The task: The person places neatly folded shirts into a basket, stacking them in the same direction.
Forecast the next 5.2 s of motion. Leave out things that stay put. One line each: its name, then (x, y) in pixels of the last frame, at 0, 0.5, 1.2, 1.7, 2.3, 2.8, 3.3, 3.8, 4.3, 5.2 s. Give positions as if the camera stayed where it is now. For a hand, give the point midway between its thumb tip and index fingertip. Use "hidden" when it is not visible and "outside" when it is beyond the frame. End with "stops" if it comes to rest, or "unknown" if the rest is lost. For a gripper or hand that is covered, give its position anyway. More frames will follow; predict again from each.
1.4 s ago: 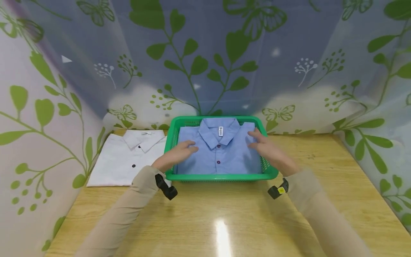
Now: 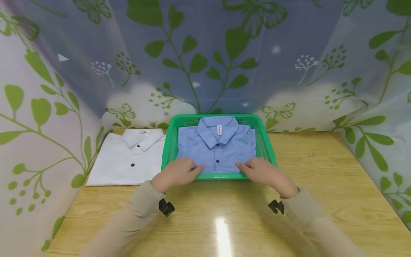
left hand: (197, 170) (195, 171) (211, 142) (208, 127) (211, 129) (205, 119) (176, 129) (130, 152) (110, 169) (101, 182)
right hand: (241, 169) (241, 170) (227, 141) (231, 125) (228, 125) (222, 116) (202, 127) (149, 169) (143, 186) (162, 184)

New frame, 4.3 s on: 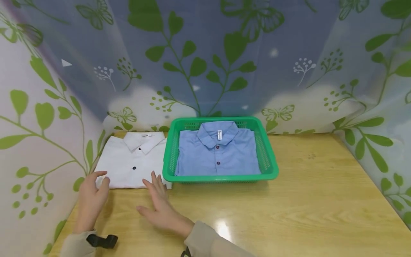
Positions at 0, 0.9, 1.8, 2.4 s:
folded white shirt: (132, 162) (131, 163) (127, 190) (124, 196)
left hand: (111, 172) (103, 184) (94, 210) (87, 196)
right hand: (144, 188) (163, 186) (170, 210) (177, 199)

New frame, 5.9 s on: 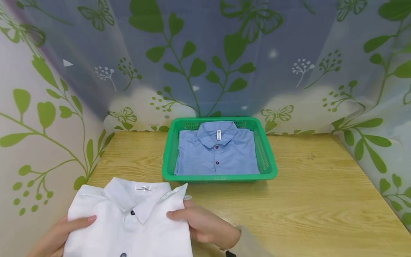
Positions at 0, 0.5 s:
folded white shirt: (127, 236) (151, 225)
left hand: (103, 210) (118, 196)
right hand: (167, 207) (192, 187)

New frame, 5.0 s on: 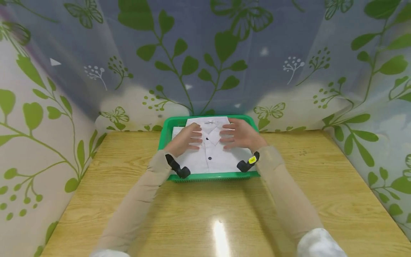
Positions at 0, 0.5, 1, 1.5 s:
left hand: (201, 128) (187, 139) (185, 142) (184, 144)
right hand: (224, 124) (233, 134) (239, 136) (243, 139)

